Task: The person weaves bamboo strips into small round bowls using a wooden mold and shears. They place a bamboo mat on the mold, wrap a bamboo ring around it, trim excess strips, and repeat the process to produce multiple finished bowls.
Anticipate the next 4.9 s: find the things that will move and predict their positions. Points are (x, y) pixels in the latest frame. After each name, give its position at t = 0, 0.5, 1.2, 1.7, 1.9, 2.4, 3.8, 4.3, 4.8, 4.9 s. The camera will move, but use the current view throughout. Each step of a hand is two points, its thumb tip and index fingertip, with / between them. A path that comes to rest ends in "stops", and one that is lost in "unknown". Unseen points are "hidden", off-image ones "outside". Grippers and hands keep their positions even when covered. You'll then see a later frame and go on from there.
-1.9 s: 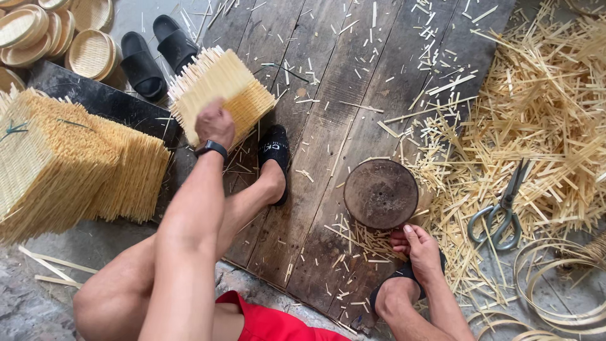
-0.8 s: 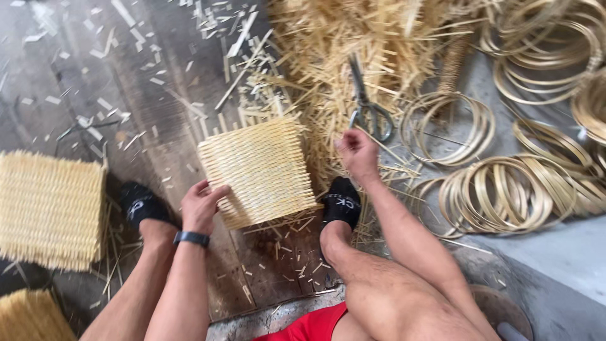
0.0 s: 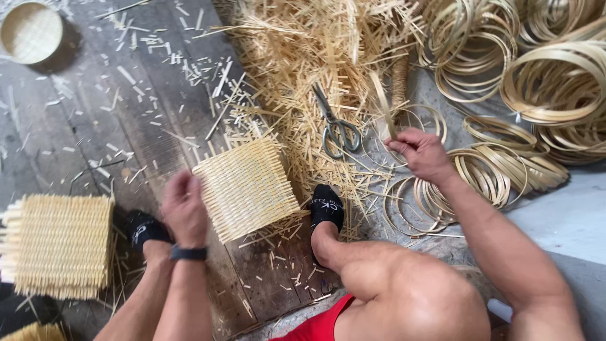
thin bamboo ring: (381, 116) (287, 184) (276, 217) (211, 140) (238, 171) (224, 177) (241, 177) (247, 181) stops
left hand: (196, 179)/(193, 173) (223, 163)/(239, 177) (189, 159)/(229, 195) (149, 173)/(169, 159) (171, 165)/(182, 169) (163, 164)/(180, 172) (200, 184)/(200, 181) (215, 190)/(214, 185) (223, 193)/(217, 192) (222, 193)/(216, 190)
right hand: (392, 147)/(387, 144) (291, 117)/(295, 146) (233, 195)/(223, 189) (260, 98)/(251, 123) (262, 114)/(265, 140) (262, 141)/(258, 152) (272, 157)/(271, 148) (274, 162)/(275, 155) (279, 162)/(281, 156) (280, 162)/(281, 155)

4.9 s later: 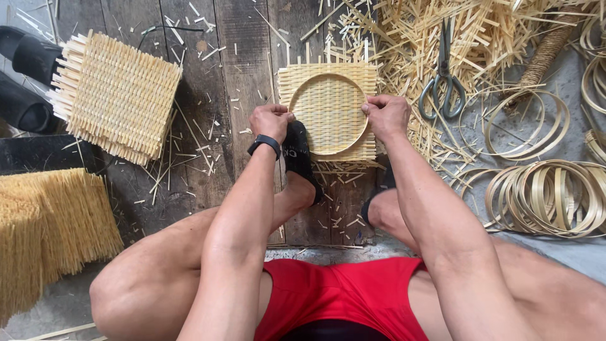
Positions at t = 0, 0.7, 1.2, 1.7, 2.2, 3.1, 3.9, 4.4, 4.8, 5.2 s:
round wooden mold: hidden hidden hidden hidden hidden (322, 128) (336, 112) (334, 114) (344, 118) (342, 119)
woven bamboo mat: (328, 113) (339, 101) (339, 93) (331, 110) (331, 113) (345, 125) (349, 103) (339, 108) (348, 112) (349, 113)
large metal shears: (443, 76) (443, 76) (443, 76) (443, 76) (443, 76) (442, 86) (418, 135) (388, 123) (390, 120) (388, 111)
left hand: (291, 116)/(285, 110) (313, 84)/(310, 72) (325, 81)/(325, 77) (325, 74)/(323, 79) (311, 68)/(308, 86) (326, 134)/(312, 110) (349, 140)/(336, 90) (346, 140)/(341, 95) (359, 141)/(343, 98) (351, 144)/(347, 100)
right hand: (366, 105)/(369, 98) (313, 158)/(306, 112) (311, 136)/(313, 113) (335, 77)/(331, 88) (340, 71)/(340, 99) (424, 115)/(444, 102) (406, 146)/(423, 145) (374, 135)/(384, 146) (396, 134)/(420, 121) (410, 118)/(416, 110)

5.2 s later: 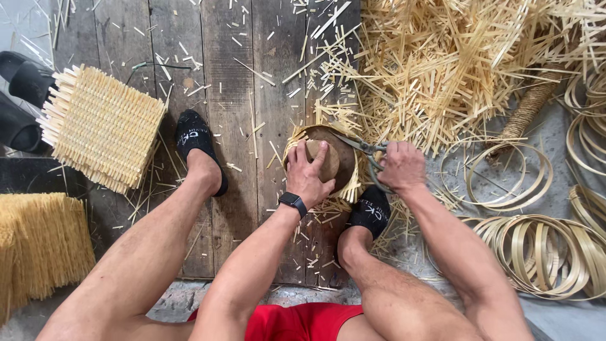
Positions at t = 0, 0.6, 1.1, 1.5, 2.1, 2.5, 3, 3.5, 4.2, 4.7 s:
round wooden mold: (322, 159) (313, 160) (318, 165) (316, 169) (317, 161) (317, 162) (314, 163) (313, 161) (306, 159) (313, 168)
woven bamboo mat: (324, 159) (314, 157) (320, 161) (317, 165) (316, 158) (315, 159) (315, 160) (313, 159) (306, 158) (313, 167)
large metal shears: (369, 153) (371, 156) (357, 154) (360, 156) (367, 153) (368, 152) (364, 149) (360, 149) (359, 148) (414, 135)
left hand: (330, 183)/(327, 143) (328, 176)/(303, 138) (326, 180)/(304, 142) (320, 186)/(313, 141) (331, 179)/(313, 137) (325, 186)/(324, 141) (312, 190)/(332, 149) (331, 185)/(326, 144) (315, 191)/(326, 149) (320, 173)/(297, 149)
right hand: (391, 161)/(397, 154) (380, 162)/(389, 159) (382, 168)/(389, 153) (373, 163)/(383, 154) (385, 161)/(390, 154) (379, 163)/(392, 154) (376, 157)/(389, 150) (385, 157)/(392, 152) (371, 157)/(391, 150) (398, 159)/(437, 146)

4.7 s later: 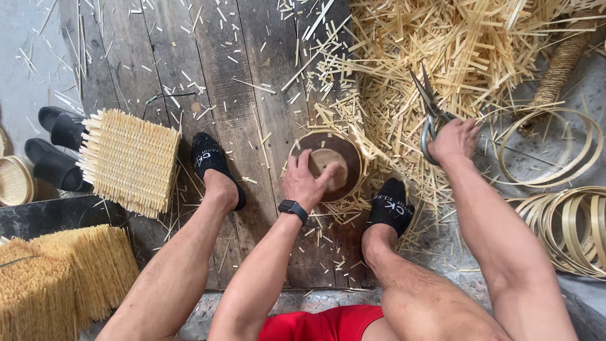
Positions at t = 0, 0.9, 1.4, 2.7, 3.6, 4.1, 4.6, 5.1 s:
round wooden mold: (327, 166) (339, 173) (335, 169) (352, 166) (329, 135) (328, 136) hidden hidden
woven bamboo mat: (327, 165) (341, 171) (336, 170) (317, 158) hidden hidden hidden hidden
thin bamboo ring: hidden (339, 171) (335, 169) (328, 157) hidden hidden hidden hidden
large metal shears: (432, 114) (423, 129) stops
woven bamboo mat: (131, 161) (131, 161) (131, 161) (131, 161) (131, 161) (120, 146) (302, 139) (314, 148)
left hand: (335, 170)/(308, 149) (335, 132)/(330, 129) (306, 164)/(304, 161) (307, 152)/(310, 141) (297, 139)/(298, 137) (170, 157)/(157, 153) (301, 181)/(314, 160) (288, 150)/(282, 145)
right hand: (418, 143)/(460, 122) (366, 160)/(372, 159) (365, 166)/(366, 169) (354, 185)/(361, 155) (358, 148)/(340, 152) (357, 168)/(355, 171) (370, 142)/(359, 144) (350, 140)/(357, 130)

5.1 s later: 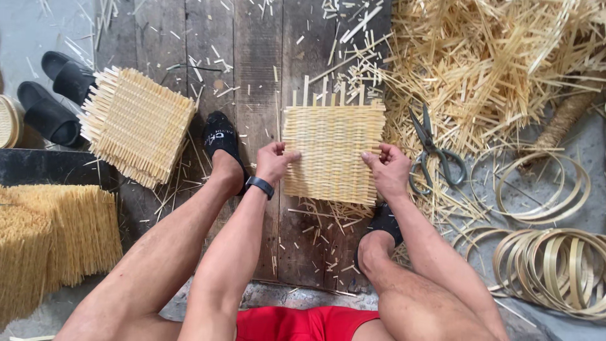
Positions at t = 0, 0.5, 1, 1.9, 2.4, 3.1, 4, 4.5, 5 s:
woven bamboo mat: (333, 152) (335, 155) (335, 155) (335, 155) (335, 155) (335, 155) (335, 155) (350, 143) (351, 145)
thin bamboo ring: (523, 185) (523, 185) (486, 162) (363, 168) (345, 160) (332, 153) (330, 160) (340, 162) (340, 162)
left hand: (302, 150)/(295, 143) (278, 154)/(257, 141) (342, 155)/(345, 150) (313, 121)/(313, 148) (289, 122)/(299, 137) (297, 145)/(294, 140) (298, 147)/(293, 142) (337, 119)/(341, 111) (334, 121)/(337, 117)
right hand: (364, 151)/(372, 144) (476, 190)/(489, 187) (492, 206)/(484, 204) (424, 110)/(415, 145) (411, 126)/(406, 142) (370, 147)/(370, 144) (369, 145)/(371, 143) (308, 195)/(311, 154) (312, 183)/(311, 159)

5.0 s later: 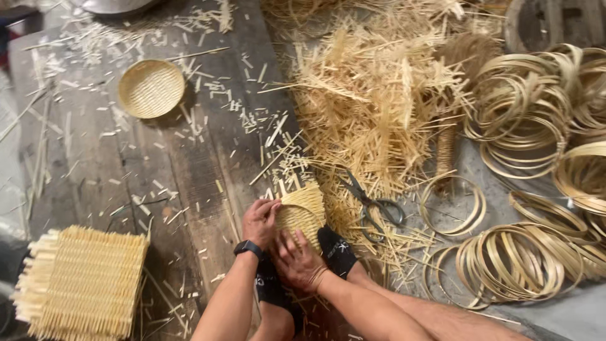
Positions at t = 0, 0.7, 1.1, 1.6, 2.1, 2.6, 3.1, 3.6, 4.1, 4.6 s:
round wooden mold: hidden hidden hidden (280, 230) (283, 245) (282, 237) (295, 230) (302, 229) stops
large metal shears: (369, 204) (369, 204) (369, 204) (366, 204) (363, 204) (364, 214) (365, 238) (345, 219) (347, 223) (345, 214)
woven bamboo mat: (297, 220) (290, 244) (290, 245) (288, 230) (289, 241) (288, 232) (297, 225) (301, 225) stops
thin bamboo ring: (295, 237) (288, 246) (288, 247) (284, 230) hidden hidden hidden hidden hidden hidden
left hand: (277, 204)/(278, 200) (278, 204)/(275, 210) (276, 203)/(269, 211) (283, 214)/(266, 200) (288, 259)/(274, 239) (299, 248)/(281, 220) (315, 239)/(278, 220) (321, 239)/(286, 216) (322, 239)/(288, 215) (318, 247)/(293, 215)
right hand: (277, 265)/(268, 244) (284, 203)/(289, 211) (284, 203)/(291, 223) (333, 199)/(342, 197) (363, 226)/(373, 212) (372, 236)/(380, 222) (361, 252)/(375, 231) (351, 224)/(368, 216) (352, 235)/(368, 218) (358, 209)/(363, 203)

